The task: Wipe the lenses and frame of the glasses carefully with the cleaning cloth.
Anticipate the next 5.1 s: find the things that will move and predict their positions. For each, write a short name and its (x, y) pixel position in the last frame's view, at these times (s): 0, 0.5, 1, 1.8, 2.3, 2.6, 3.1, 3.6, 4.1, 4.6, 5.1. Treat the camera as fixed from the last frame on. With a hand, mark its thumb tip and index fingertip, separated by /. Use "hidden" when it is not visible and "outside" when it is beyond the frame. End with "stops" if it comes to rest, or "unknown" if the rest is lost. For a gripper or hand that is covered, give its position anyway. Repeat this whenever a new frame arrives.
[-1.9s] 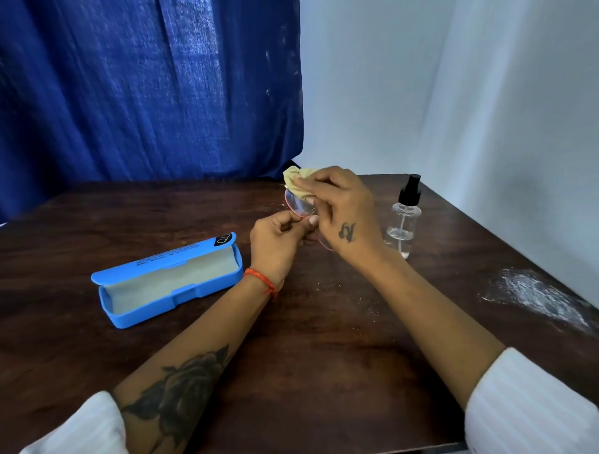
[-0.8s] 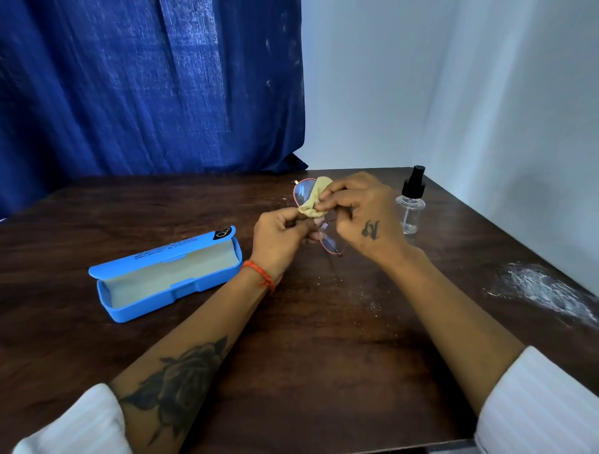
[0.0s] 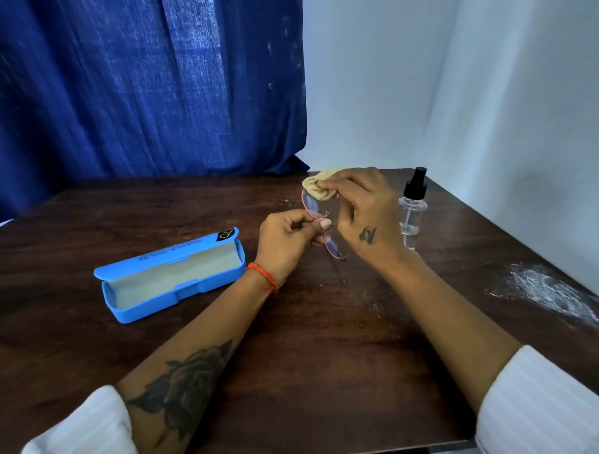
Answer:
pink wire-frame glasses: (324, 220) (322, 222) (318, 220) (321, 213) (311, 205) (311, 201) (291, 188) (302, 191) (310, 198) (311, 199) (298, 179)
yellow cleaning cloth: (320, 183) (315, 204) (302, 203) (330, 196) (325, 208) (335, 207) (332, 224) (323, 218) (340, 179) (300, 193) (359, 184)
left hand: (325, 222)/(329, 222) (323, 223)/(325, 219) (322, 220)/(325, 216) (319, 217)/(322, 214) (307, 208)/(311, 200) (307, 206)/(309, 200) (290, 193)/(291, 190) (300, 196)/(300, 190) (307, 198)/(312, 197) (301, 215)/(311, 217) (293, 182)/(298, 179)
right hand: (347, 194)/(324, 180) (338, 210)/(317, 208) (328, 213)/(300, 204) (335, 203)/(330, 188) (332, 214)/(319, 202) (333, 215)/(330, 200) (330, 233)/(322, 222) (335, 227)/(321, 219) (347, 178)/(340, 161) (316, 205)/(297, 189) (354, 183)/(355, 163)

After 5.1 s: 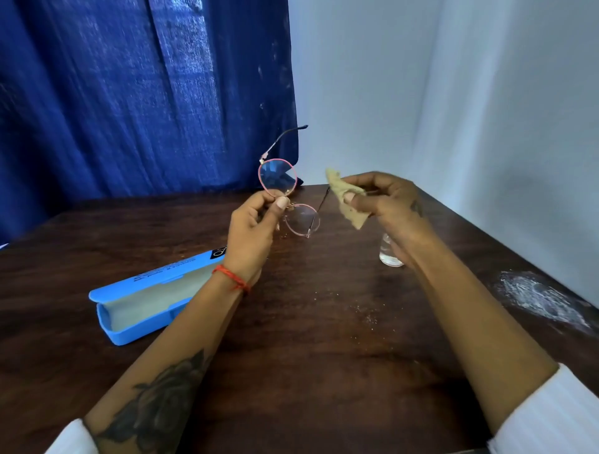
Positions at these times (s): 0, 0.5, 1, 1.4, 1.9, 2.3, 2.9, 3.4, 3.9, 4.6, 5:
pink wire-frame glasses: (288, 196) (285, 196) (266, 197) (261, 199) (278, 212) (269, 204) (269, 203) (273, 205) (295, 209) (319, 229) (319, 232)
yellow cleaning cloth: (347, 198) (309, 237) (336, 222) (359, 164) (301, 173) (347, 178) (311, 287) (313, 292) stops
left hand: (283, 198)/(288, 195) (279, 196)/(288, 193) (257, 197)/(262, 186) (250, 196)/(257, 187) (267, 209)/(274, 201) (257, 202)/(264, 194) (262, 204)/(265, 201) (270, 209)/(276, 208) (258, 191)/(269, 188) (286, 213)/(293, 196) (285, 228)/(290, 221)
right hand: (343, 198)/(342, 179) (316, 241)/(311, 232) (348, 224)/(342, 211) (359, 168)/(365, 141) (323, 187)/(314, 167) (362, 187)/(362, 175) (320, 287)/(303, 282) (329, 216)/(337, 209) (339, 207)/(353, 196) (346, 220)/(335, 214) (356, 228)/(338, 213)

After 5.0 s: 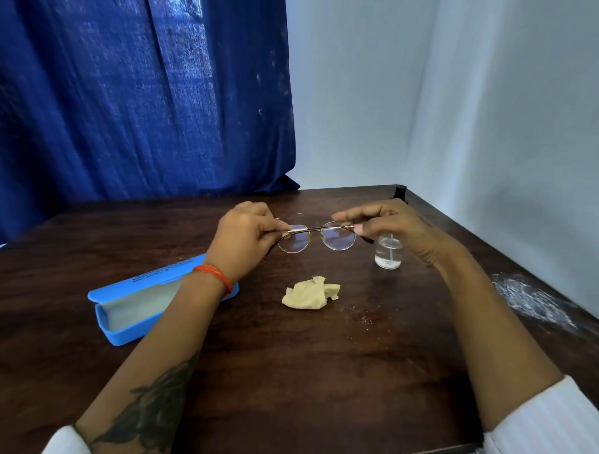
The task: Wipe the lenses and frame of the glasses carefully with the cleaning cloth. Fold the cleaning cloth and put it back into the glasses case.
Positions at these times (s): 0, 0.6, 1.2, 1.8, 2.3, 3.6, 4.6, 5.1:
pink wire-frame glasses: (316, 235) (311, 249) (313, 262) hidden hidden (311, 271) stops
yellow cleaning cloth: (310, 294) (310, 294) (310, 294) (320, 282) (289, 315) (296, 293) (306, 303) (304, 347)
left hand: (283, 231)/(288, 224) (278, 259)/(289, 259) (283, 276)/(291, 272) (317, 275)/(319, 275) (296, 272)/(291, 282) (274, 318)/(266, 293) (292, 279)/(305, 276) (249, 332)/(262, 314)
right hand: (352, 231)/(334, 217) (342, 259)/(336, 261) (340, 264)/(329, 261) (319, 257)/(320, 261) (304, 275)/(307, 275) (353, 227)/(354, 218) (301, 241)/(316, 251) (352, 260)/(334, 249)

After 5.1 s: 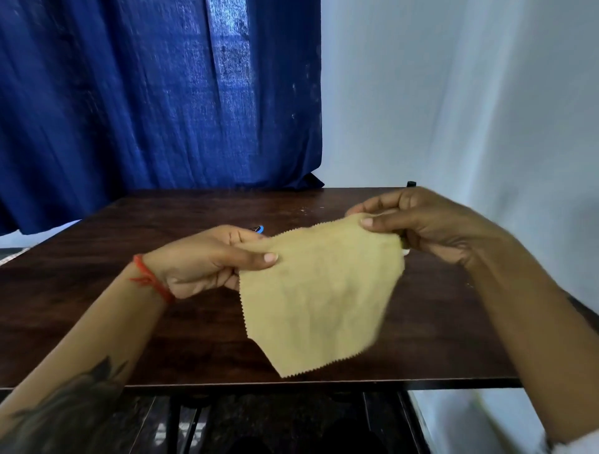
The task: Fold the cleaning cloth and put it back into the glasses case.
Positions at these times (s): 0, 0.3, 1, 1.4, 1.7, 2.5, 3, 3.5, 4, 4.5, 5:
yellow cleaning cloth: (320, 292) (308, 297) (306, 316) (307, 253) (311, 296) (316, 289) (295, 281) (219, 255) (208, 255) (196, 261) (211, 256)
left hand: (282, 270)/(290, 265) (274, 271)/(284, 269) (272, 298)/(278, 281) (271, 248)/(268, 246) (271, 304)/(276, 301) (285, 284)/(288, 262) (265, 280)/(262, 278) (183, 258)/(181, 249) (178, 256)/(165, 232) (187, 253)/(169, 236) (185, 247)/(175, 240)
right hand: (361, 229)/(347, 222) (351, 252)/(347, 253) (340, 296)/(336, 278) (345, 245)/(345, 241) (356, 306)/(350, 298) (338, 290)/(337, 273) (329, 278)/(331, 273) (263, 247)/(264, 239) (247, 240)/(258, 238) (225, 259)/(227, 253) (167, 294)/(172, 267)

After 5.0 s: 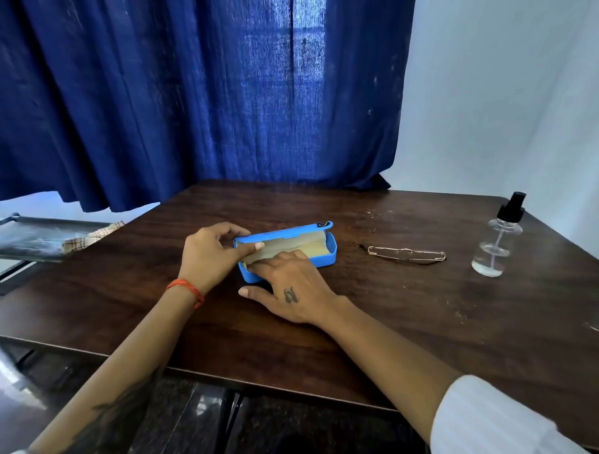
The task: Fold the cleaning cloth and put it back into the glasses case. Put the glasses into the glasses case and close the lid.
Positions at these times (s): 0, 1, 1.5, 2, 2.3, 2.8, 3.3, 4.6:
pink wire-frame glasses: (405, 254) (405, 254) (405, 254) (405, 253) (372, 246) (305, 253) (307, 260) hidden
yellow cleaning cloth: (290, 255) (293, 259) (304, 259) (304, 259) (304, 259) (304, 259) (304, 259) hidden
blue glasses case: (285, 252) (290, 248) (300, 251) (304, 252) (307, 253) (307, 252) (310, 253) (320, 258)
left hand: (261, 241)/(251, 232) (262, 222)/(252, 225) (270, 225)/(265, 224) (276, 232)/(269, 220) (281, 234)/(269, 213) (279, 234)/(274, 213) (281, 235)/(275, 215) (301, 278)/(302, 231)
right hand: (242, 286)/(246, 259) (312, 258)/(308, 243) (412, 260)/(408, 251) (425, 268)/(425, 266) (382, 245)/(389, 251) (325, 256)/(324, 260) (335, 272)/(316, 259) (314, 287)/(306, 246)

